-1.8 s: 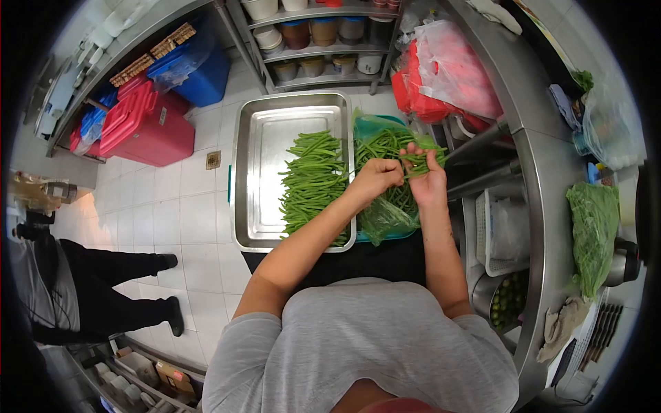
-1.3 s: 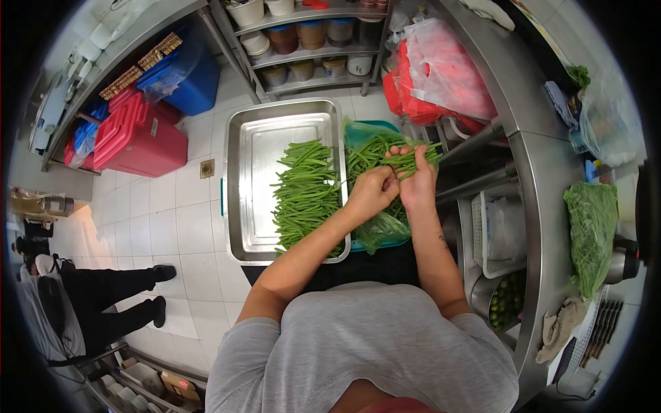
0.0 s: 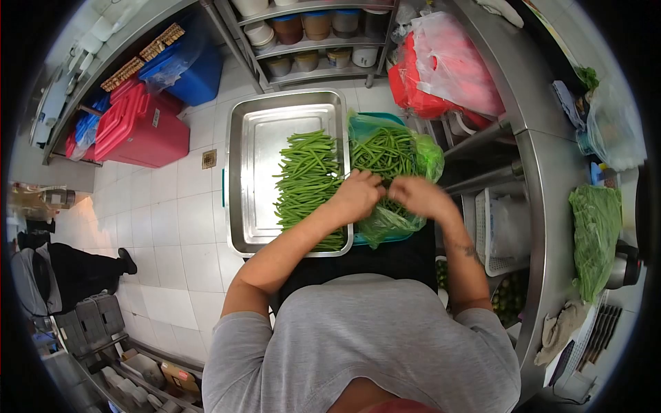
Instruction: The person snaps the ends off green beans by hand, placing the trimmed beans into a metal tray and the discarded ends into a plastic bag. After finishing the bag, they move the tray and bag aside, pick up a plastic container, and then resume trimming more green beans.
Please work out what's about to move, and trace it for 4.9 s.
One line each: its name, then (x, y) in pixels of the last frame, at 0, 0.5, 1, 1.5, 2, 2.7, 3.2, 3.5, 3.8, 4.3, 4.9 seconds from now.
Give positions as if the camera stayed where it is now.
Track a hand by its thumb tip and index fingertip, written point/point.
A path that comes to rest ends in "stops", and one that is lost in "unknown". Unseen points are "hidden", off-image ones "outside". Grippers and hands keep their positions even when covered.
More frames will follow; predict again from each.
bunch of green beans: hidden hidden hidden hidden (388, 165) (390, 164) (389, 162) (392, 159) (415, 149) (412, 149) (420, 155)
left hand: (373, 199)/(377, 195) (389, 221)/(395, 217) (391, 215)/(398, 210) (386, 182)/(391, 173) (390, 161)/(389, 159) (380, 152)/(381, 143) (378, 148)/(378, 145) (381, 150)/(382, 155) (384, 161)/(382, 162) (394, 174)/(395, 182) (400, 176)/(395, 186)
right hand: (392, 195)/(394, 190) (396, 242)/(397, 237) (399, 243)/(400, 239) (404, 206)/(416, 208) (386, 176)/(384, 169) (391, 165)/(381, 168) (390, 164)/(384, 163) (392, 160)/(386, 162) (421, 136)/(409, 139) (423, 133)/(414, 137) (440, 135)/(430, 143)

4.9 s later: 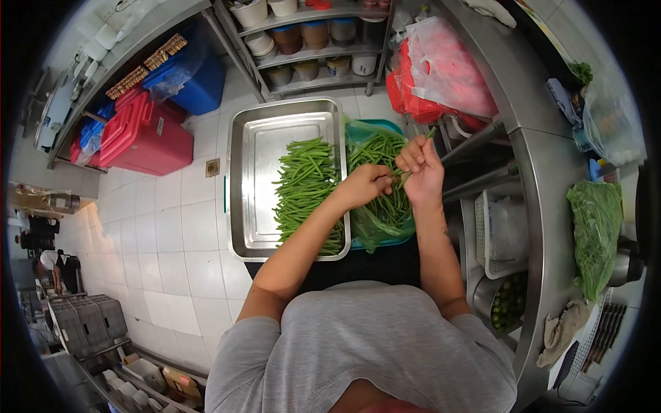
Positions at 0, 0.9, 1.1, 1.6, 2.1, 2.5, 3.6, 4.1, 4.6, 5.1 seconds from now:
bunch of green beans: (413, 158) (417, 159) (400, 175) (406, 171) (399, 170) (389, 180) (407, 165) (408, 168) (424, 181) (390, 193)
left hand: (395, 180)/(390, 190) (376, 181)/(368, 180) (378, 180)/(373, 177) (377, 157)/(377, 153) (376, 164)/(377, 159) (367, 157)/(361, 152) (383, 190)/(383, 185) (388, 188)/(386, 194) (367, 165)/(366, 153) (380, 187)/(377, 180)
right hand: (432, 138)/(422, 145) (408, 166)/(412, 163) (391, 180)/(401, 173) (392, 180)/(400, 171) (387, 175)/(390, 171) (377, 178)/(377, 179) (404, 160)/(395, 167) (407, 167)/(398, 176) (417, 167)/(412, 171) (388, 177)/(379, 183)

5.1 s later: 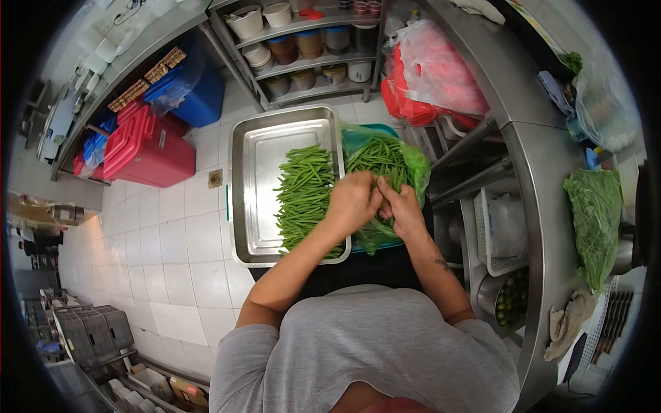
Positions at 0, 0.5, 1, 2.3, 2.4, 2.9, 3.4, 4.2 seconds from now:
bunch of green beans: (386, 194) (399, 180) (397, 191) (401, 173) (404, 171) (401, 170) (399, 176) (396, 185)
left hand: (376, 189)/(373, 182) (371, 176)/(377, 168) (367, 155)/(369, 163) (372, 190)/(373, 186) (375, 191)/(375, 186) (376, 177)/(374, 180) (359, 168)/(359, 170) (365, 151)/(367, 151)
right hand: (383, 178)/(375, 185) (388, 179)/(384, 183) (382, 189)/(379, 197) (394, 162)/(386, 165) (402, 157)/(394, 160) (401, 158)/(393, 158) (383, 176)/(381, 173) (383, 178)/(382, 186)

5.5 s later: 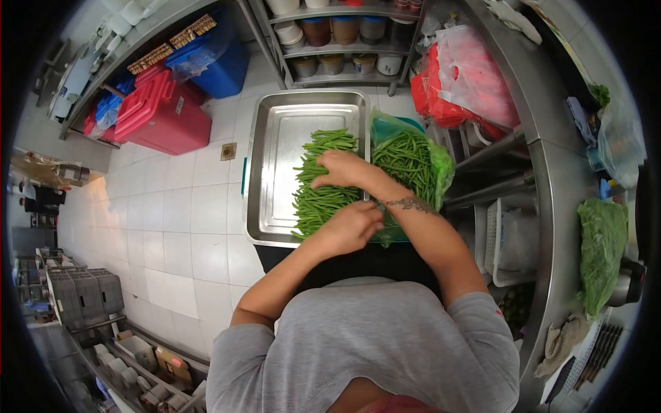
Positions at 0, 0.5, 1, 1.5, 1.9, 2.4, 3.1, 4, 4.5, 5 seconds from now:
bunch of green beans: hidden hidden hidden (408, 170) (416, 184) (408, 179) (413, 170) stops
left hand: (378, 228)/(378, 224) (387, 198)/(395, 192) (402, 219)/(406, 215) (412, 184)/(415, 176) (405, 160)/(406, 142) (405, 170)/(408, 164) (404, 166)/(415, 154) (408, 173)/(418, 165) (398, 154)/(398, 153) (407, 153)/(416, 147)
right hand: (314, 188)/(322, 167) (414, 187)/(413, 185) (421, 226)/(423, 223) (418, 199)/(425, 174) (407, 187)/(402, 177) (401, 191)/(400, 174) (399, 172)/(399, 158) (410, 173)/(419, 170) (405, 172)/(405, 161) (406, 174)/(400, 168)

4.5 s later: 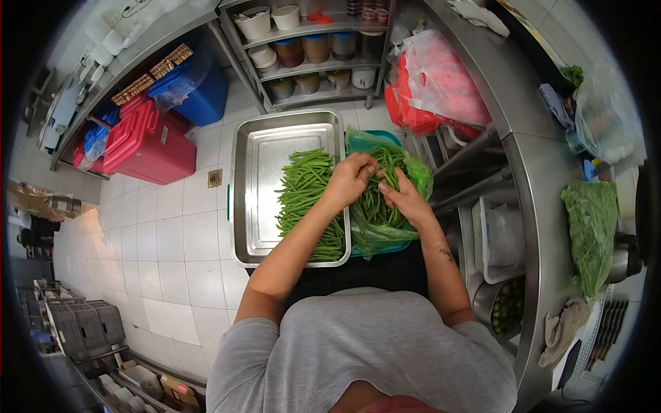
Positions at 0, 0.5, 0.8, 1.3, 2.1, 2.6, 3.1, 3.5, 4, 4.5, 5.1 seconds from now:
bunch of green beans: (390, 178) (388, 180) (391, 178) (385, 177) (386, 189) (398, 191) (399, 171) (413, 146) (425, 125) (408, 122) (418, 116)
left hand: (370, 168)/(371, 167) (378, 166)/(386, 159) (377, 169)/(378, 164) (373, 177)/(376, 173) (374, 165)/(364, 165) (376, 187)/(379, 181) (375, 156)/(378, 148) (407, 148)/(399, 150) (420, 104)/(418, 96) (396, 104)/(391, 96) (382, 53)/(387, 82)
right hand: (379, 184)/(379, 173) (381, 186)/(376, 181) (384, 182)/(378, 171) (377, 183)/(376, 161) (387, 196)/(384, 181) (393, 191)/(391, 187) (391, 171)/(388, 170) (403, 159)/(407, 145) (421, 144)/(428, 95) (416, 144)/(416, 121) (412, 105)/(391, 111)

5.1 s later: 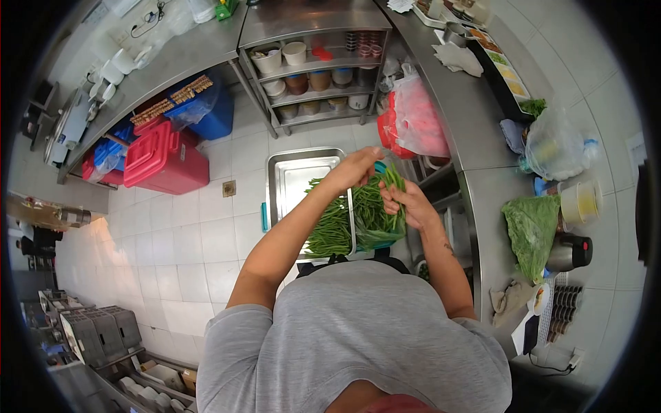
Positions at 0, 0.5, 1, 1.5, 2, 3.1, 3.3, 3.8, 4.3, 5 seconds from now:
bunch of green beans: (393, 189) (340, 182) (265, 211) (217, 259) (179, 308) (288, 163) (350, 160) (294, 212) (314, 202) (295, 187)
left hand: (379, 152)/(380, 160) (338, 168)/(327, 157) (275, 211)/(264, 210) (217, 256)/(214, 258) (172, 306)/(169, 311) (219, 256)/(218, 260) (224, 253)/(222, 255) (290, 216)/(282, 200) (308, 199)/(305, 197) (281, 185)/(280, 178)
right hand: (391, 185)/(381, 185) (331, 191)/(326, 180) (276, 232)/(265, 222) (229, 276)/(205, 260) (194, 292)/(183, 274) (280, 168)/(280, 174) (338, 157)/(336, 164) (288, 213)/(289, 216) (315, 199)/(315, 207) (296, 186)/(295, 198)

